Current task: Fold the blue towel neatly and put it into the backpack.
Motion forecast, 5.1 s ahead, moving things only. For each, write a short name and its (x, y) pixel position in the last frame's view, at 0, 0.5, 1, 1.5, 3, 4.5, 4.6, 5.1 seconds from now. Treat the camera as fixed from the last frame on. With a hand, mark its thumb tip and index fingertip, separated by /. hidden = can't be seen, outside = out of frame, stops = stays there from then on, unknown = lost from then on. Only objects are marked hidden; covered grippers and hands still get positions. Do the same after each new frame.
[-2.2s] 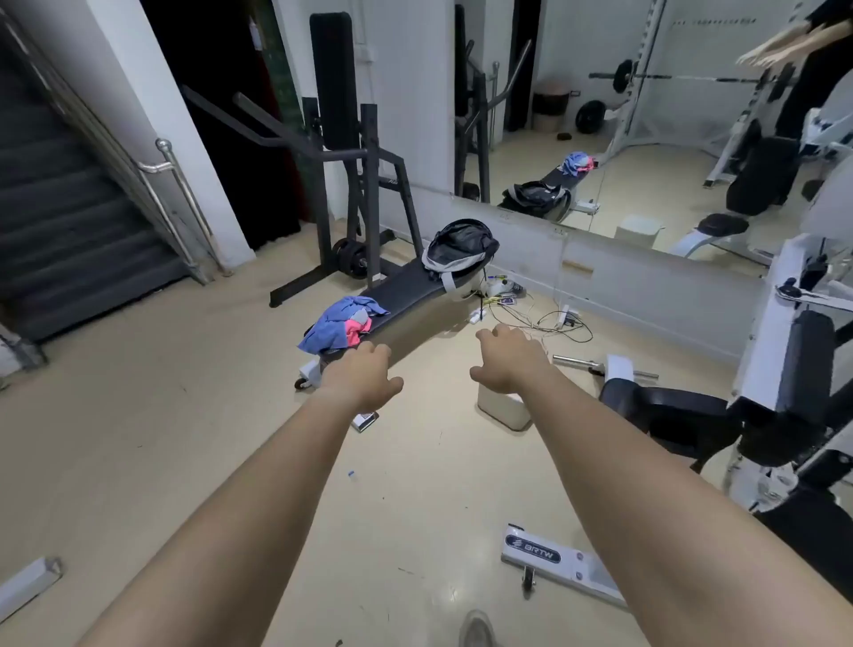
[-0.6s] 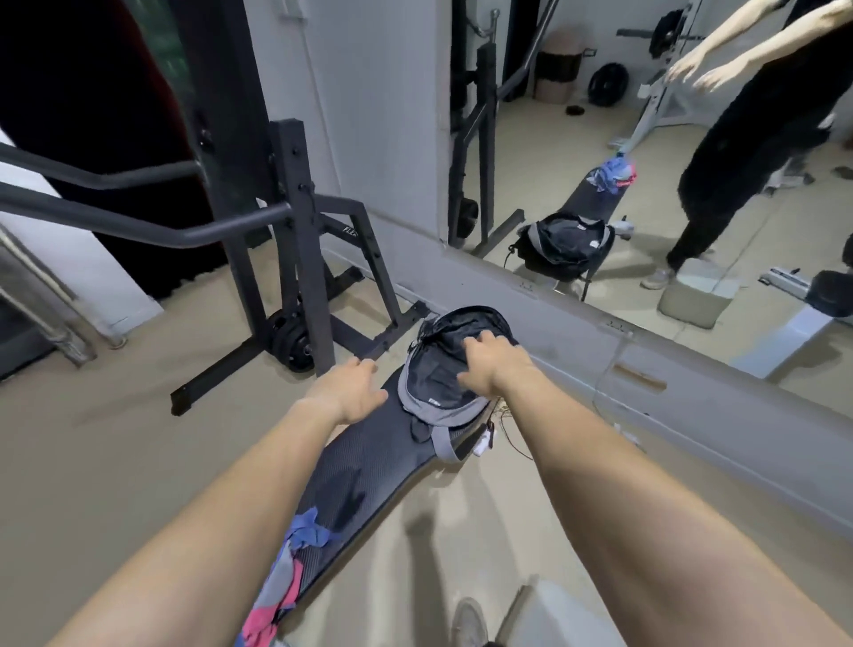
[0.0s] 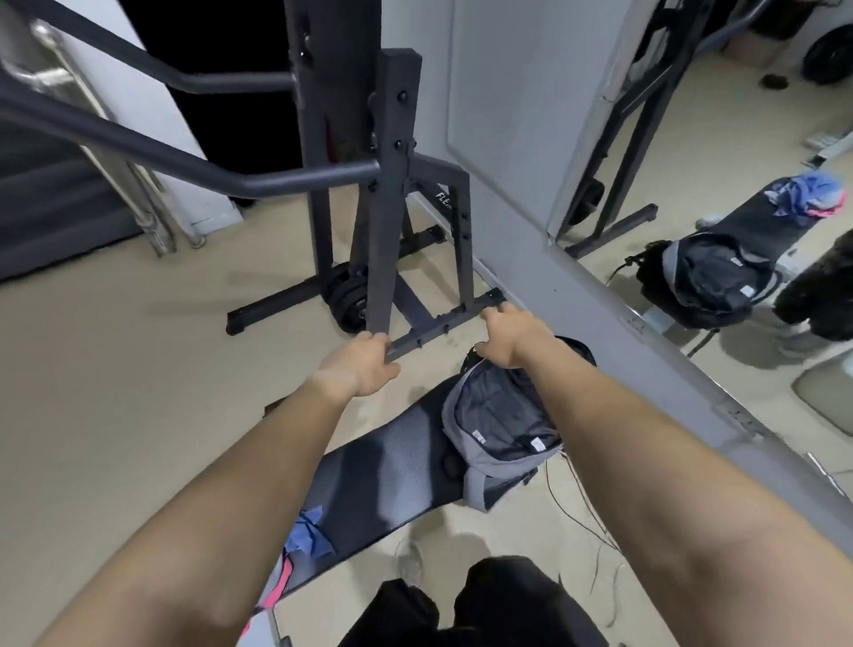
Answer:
blue towel: (308, 534) (308, 534) (308, 534) (308, 534) (308, 534) (293, 595) (310, 588) (361, 547)
left hand: (397, 364)/(385, 346) (378, 384)/(354, 378) (373, 463)/(349, 455) (345, 473)/(328, 467) (333, 576)/(317, 567) (257, 557)/(255, 555) (262, 551)/(258, 553) (293, 521)/(293, 514)
right hand: (478, 345)/(488, 318) (429, 341)/(423, 323) (420, 422)/(413, 403) (381, 453)/(373, 435) (361, 551)/(345, 523) (271, 523)/(271, 522) (281, 513)/(278, 513) (347, 460)/(347, 466)

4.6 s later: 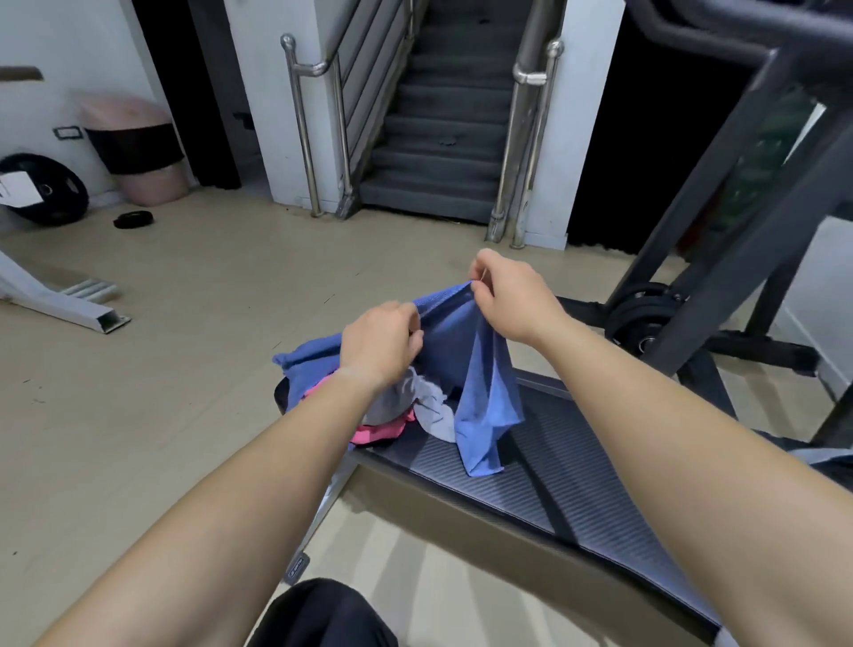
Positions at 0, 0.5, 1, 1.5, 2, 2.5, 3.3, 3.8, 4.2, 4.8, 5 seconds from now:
blue towel: (450, 344) (544, 346) (643, 396) (602, 485) (598, 472) (599, 475) (605, 468) (600, 474) (597, 485) stops
left hand: (416, 330)/(410, 328) (480, 309)/(488, 301) (559, 350)/(564, 349) (598, 451)/(602, 443) (561, 507)/(548, 501) (590, 462)/(591, 429) (539, 420)/(530, 413) (569, 452)/(584, 455) (593, 470)/(589, 469) (595, 467)/(585, 476) (597, 471)/(588, 478)
right hand: (479, 281)/(476, 281) (637, 247)/(630, 257) (717, 340)/(721, 347) (601, 453)/(604, 459) (630, 439)/(633, 441) (612, 452)/(613, 449) (690, 468)/(698, 469) (633, 452)/(632, 461) (606, 467)/(608, 463) (605, 477)/(609, 477) (601, 479)/(609, 480)

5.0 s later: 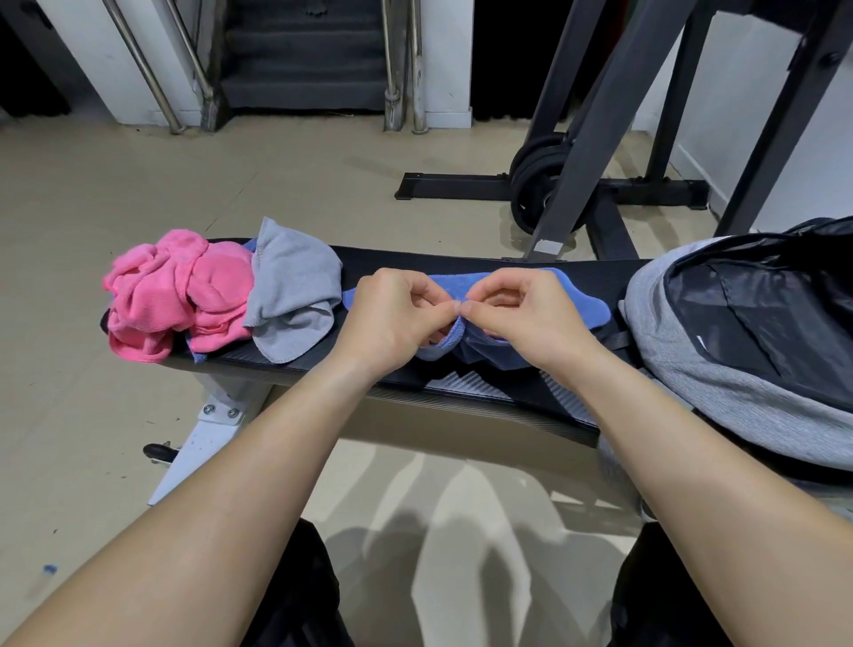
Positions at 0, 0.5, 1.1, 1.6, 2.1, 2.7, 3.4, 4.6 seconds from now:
blue towel: (467, 328) (486, 316) (541, 268) (549, 291) (554, 301) (476, 176) (455, 256) (454, 263)
left hand: (457, 305)/(448, 315) (452, 319)/(440, 326) (439, 354)/(434, 356) (488, 377)/(465, 339) (448, 369)/(445, 366) (253, 13)/(266, 27) (203, 17)/(224, 24) (271, 89)/(281, 99)
right hand: (459, 310)/(469, 310) (505, 275)/(506, 276) (607, 72)/(598, 72) (586, 136)/(585, 132) (632, 138)/(625, 137) (723, 9)/(730, 4) (717, 17)/(709, 37) (650, 82)/(647, 88)

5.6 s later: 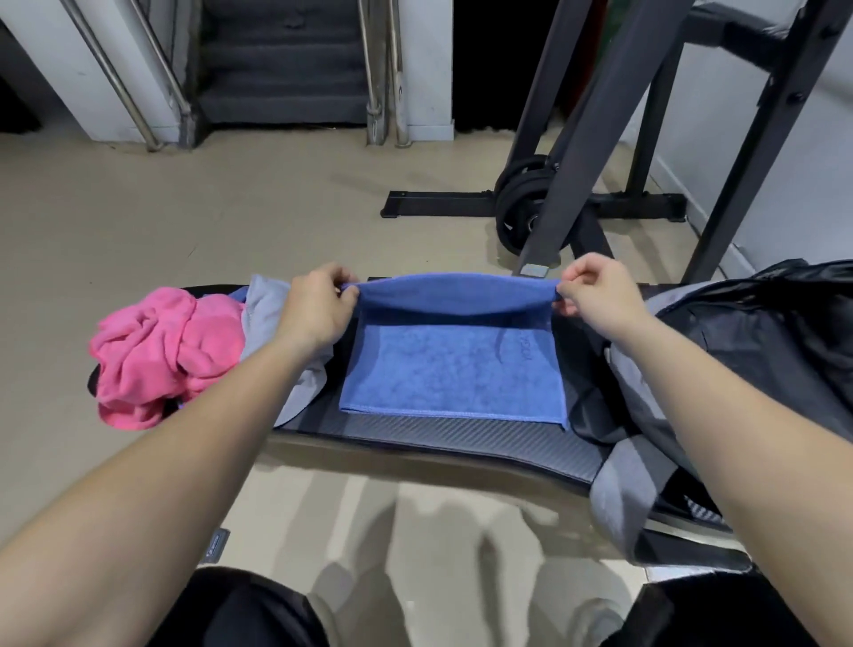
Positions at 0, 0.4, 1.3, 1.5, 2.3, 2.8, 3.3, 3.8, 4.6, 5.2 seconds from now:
blue towel: (454, 347) (456, 375) (452, 376) (454, 376) (448, 394) (448, 394) (448, 394) (448, 394) (448, 400) (420, 373)
left hand: (349, 286)/(355, 288) (348, 383)/(356, 377) (346, 408)/(350, 405) (374, 378)/(365, 386) (437, 377)/(425, 335) (414, 389)/(393, 347) (413, 390)/(399, 346) (365, 402)/(358, 385) (363, 391)/(361, 364) (377, 328)/(388, 297)
right hand: (564, 290)/(566, 289) (557, 376)/(565, 374) (558, 409)/(550, 402) (538, 374)/(535, 373) (475, 372)/(493, 331) (490, 387)/(511, 345) (479, 390)/(492, 345) (448, 418)/(440, 370) (454, 423)/(451, 372) (412, 385)/(425, 355)

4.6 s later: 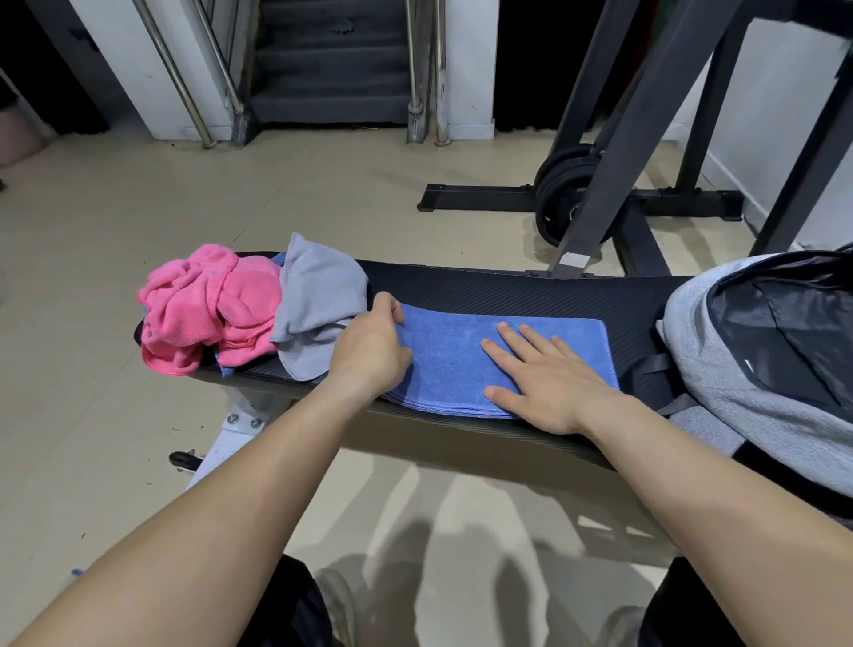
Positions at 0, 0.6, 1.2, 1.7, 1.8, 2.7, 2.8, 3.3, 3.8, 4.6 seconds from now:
blue towel: (482, 362) (455, 333) (511, 345) (515, 345) (516, 343) (496, 373) (487, 373) (480, 379) (481, 388) (474, 375)
left hand: (395, 348)/(395, 320) (414, 279)/(426, 250) (536, 349)/(545, 322) (578, 374)/(580, 364) (577, 365)/(586, 354) (485, 356)/(499, 334) (464, 345)/(475, 332) (485, 373)/(453, 329) (438, 339)/(438, 321) (464, 343)/(463, 314)
right hand: (489, 386)/(486, 337) (446, 344)/(460, 319) (546, 393)/(565, 327) (566, 402)/(599, 336) (594, 375)/(602, 324) (506, 366)/(523, 337) (502, 362)/(526, 348) (477, 344)/(471, 307) (493, 340)/(489, 318) (477, 354)/(480, 314)

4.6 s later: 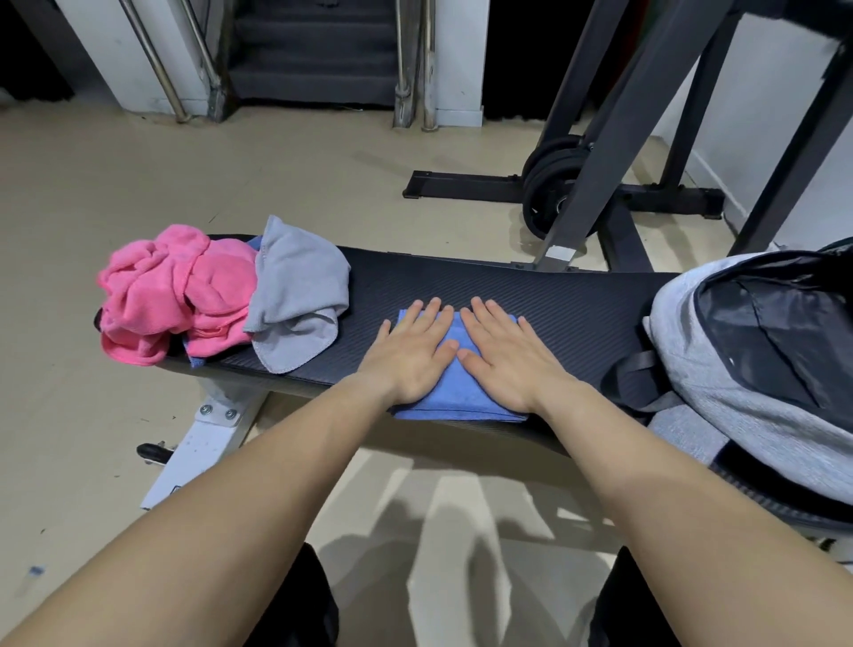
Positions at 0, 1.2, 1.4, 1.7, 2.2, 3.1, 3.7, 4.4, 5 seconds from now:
blue towel: (458, 370) (455, 351) (456, 351) (455, 348) (452, 365) (476, 373) (461, 391) (464, 377) (811, 317)
left hand: (449, 336)/(448, 305) (415, 333)/(406, 309) (418, 322)/(411, 309) (412, 317)/(408, 306) (398, 371)/(395, 353) (464, 337)/(454, 339) (444, 336)/(435, 316) (450, 376)/(439, 351) (785, 313)/(777, 265)
right hand: (463, 348)/(466, 306) (494, 331)/(495, 312) (500, 326)/(498, 310) (503, 327)/(498, 310) (512, 379)/(504, 361) (491, 365)/(506, 379) (462, 336)/(467, 318) (473, 389)/(479, 354) outside

